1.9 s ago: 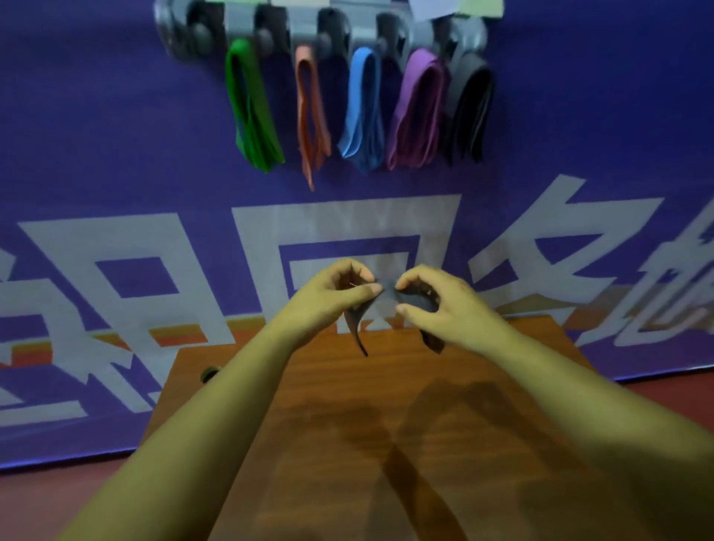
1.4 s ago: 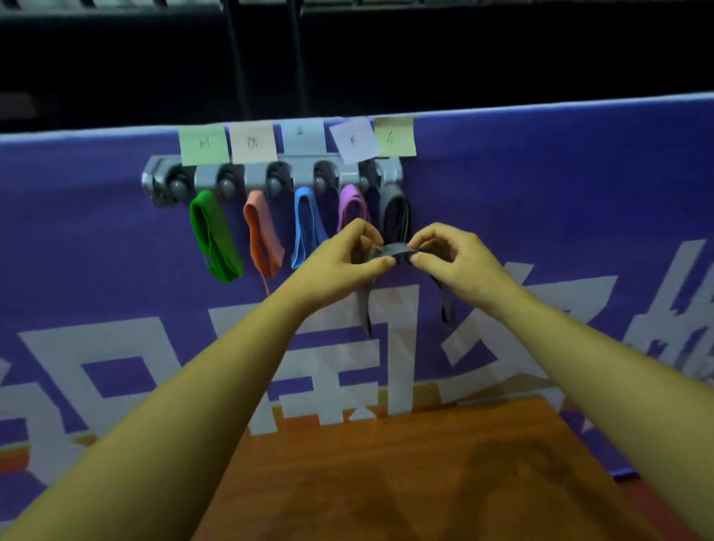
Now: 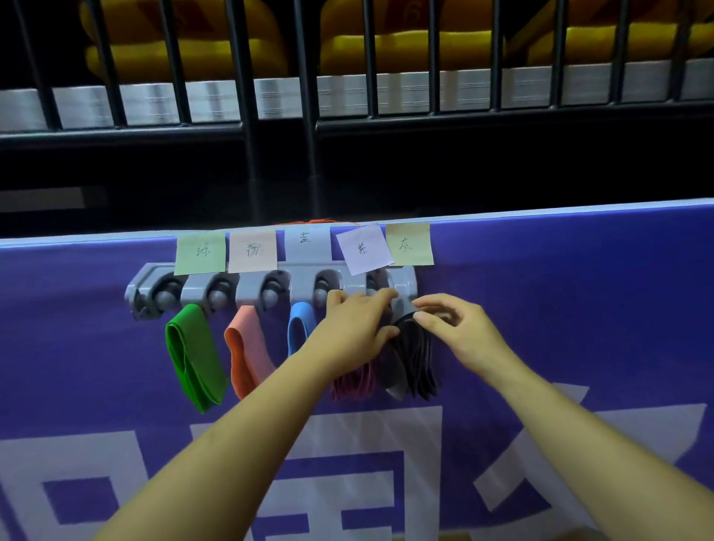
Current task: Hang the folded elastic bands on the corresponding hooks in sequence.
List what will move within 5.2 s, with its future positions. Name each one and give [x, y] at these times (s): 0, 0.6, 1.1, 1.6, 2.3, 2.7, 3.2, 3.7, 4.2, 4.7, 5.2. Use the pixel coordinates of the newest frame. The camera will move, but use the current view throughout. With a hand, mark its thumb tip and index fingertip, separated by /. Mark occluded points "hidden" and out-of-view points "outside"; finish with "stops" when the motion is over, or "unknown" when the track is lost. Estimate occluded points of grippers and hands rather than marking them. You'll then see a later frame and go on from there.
purple elastic bands: [354, 382] [354, 382] [354, 382] [354, 382] [354, 382] [354, 382] [354, 382] [347, 359] [344, 355] [330, 351] [316, 353]
left hand: [399, 320]/[397, 294] [387, 317]/[405, 320] [397, 330]/[398, 300] [408, 350]/[402, 322] [399, 371]/[401, 344] [407, 383]/[408, 360] [388, 420]/[399, 405] [337, 343]/[348, 327] [342, 324]/[350, 316] [341, 335]/[352, 309] [343, 338]/[354, 321]
right hand: [415, 315]/[412, 305] [418, 317]/[415, 311] [420, 318]/[416, 303] [418, 343]/[419, 318] [423, 363]/[418, 355] [425, 380]/[413, 379] [442, 405]/[446, 393] [371, 344]/[376, 322] [377, 327]/[368, 319] [365, 337]/[357, 324] [363, 338]/[359, 326]

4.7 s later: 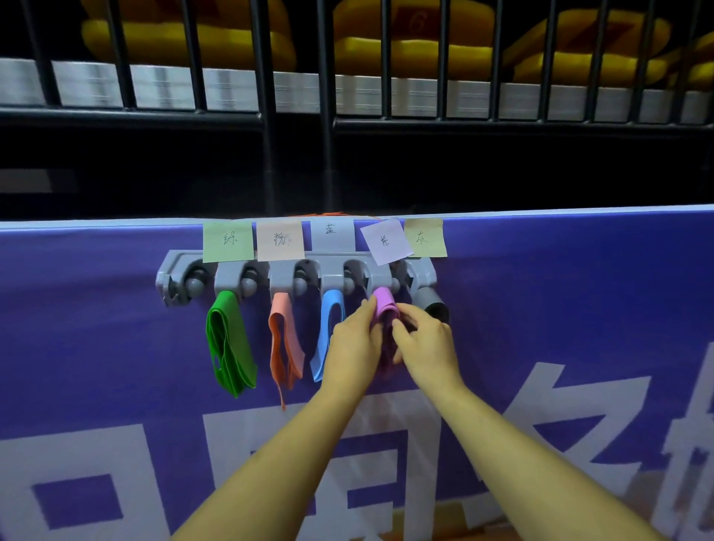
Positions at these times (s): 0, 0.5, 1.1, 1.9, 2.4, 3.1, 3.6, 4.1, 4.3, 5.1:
blue elastic bands: [329, 329] [329, 329] [329, 329] [339, 339] [338, 340] [335, 339] [338, 336] [335, 335] [334, 337] [286, 321]
left hand: [377, 318]/[384, 295] [378, 322]/[386, 306] [348, 352]/[354, 355] [323, 307]/[331, 289] [325, 311]/[332, 291] [320, 341]/[328, 317] [331, 361]/[337, 344] [331, 362]/[337, 341] [326, 371]/[327, 348] [248, 327]/[258, 316]
right hand: [398, 320]/[388, 309] [396, 321]/[390, 311] [406, 354]/[405, 344] [348, 300]/[338, 291] [343, 306]/[336, 290] [346, 352]/[342, 337] [350, 367]/[343, 361] [346, 368]/[340, 374] [344, 379]/[345, 371] [296, 322]/[297, 310]

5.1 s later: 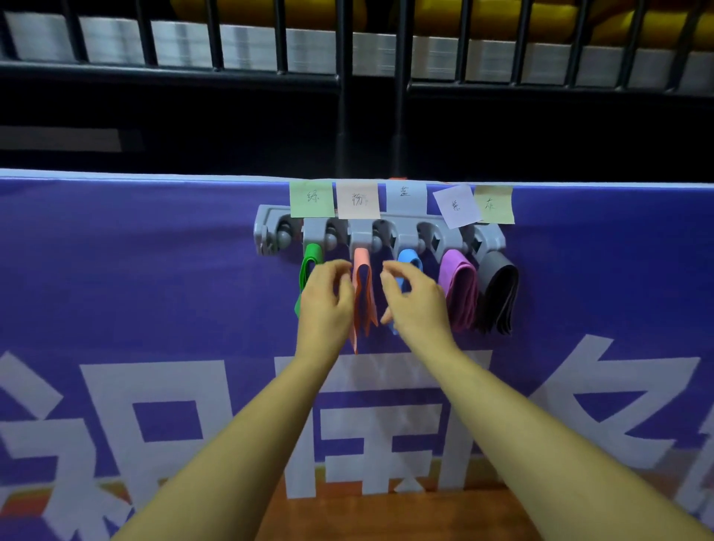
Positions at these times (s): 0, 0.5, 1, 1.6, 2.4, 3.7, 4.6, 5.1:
salmon pink elastic bands: [364, 293] [358, 292] [360, 287] [360, 287] [358, 285] [360, 290] [341, 264] [341, 264]
green elastic bands: [309, 271] [309, 271] [309, 271] [309, 271] [309, 271] [309, 271] [309, 271] [311, 294]
left hand: [344, 274]/[351, 266] [359, 264]/[361, 248] [355, 257]/[359, 247] [352, 269]/[356, 245] [355, 283]/[358, 261] [354, 322]/[359, 322] [298, 270]/[299, 256] [301, 258]/[309, 241]
right hand: [387, 272]/[384, 262] [368, 272]/[363, 250] [371, 256]/[361, 245] [374, 263]/[365, 250] [366, 279]/[358, 278] [371, 325]/[360, 329] [320, 271]/[316, 265] [320, 259]/[314, 248]

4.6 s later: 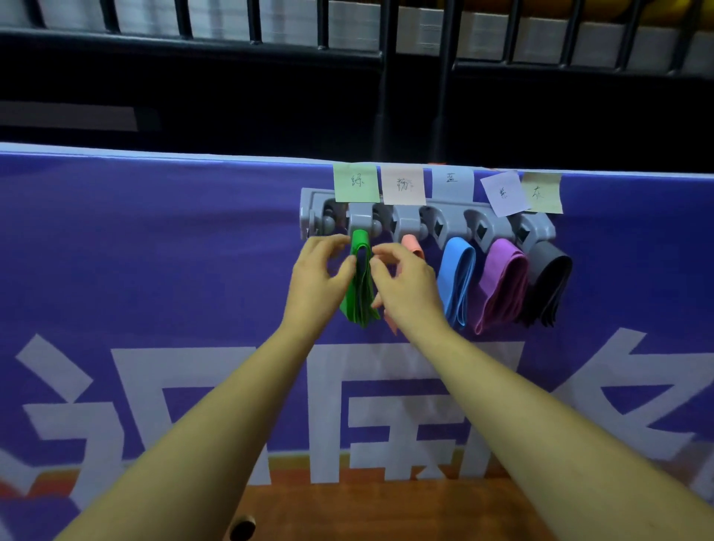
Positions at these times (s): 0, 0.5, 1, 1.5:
left hand: [352, 257]/[352, 243] [353, 245]/[361, 227] [352, 268]/[354, 236] [347, 295]/[355, 272]
right hand: [376, 259]/[370, 253] [373, 246]/[365, 234] [363, 263]/[362, 250] [361, 289]/[350, 281]

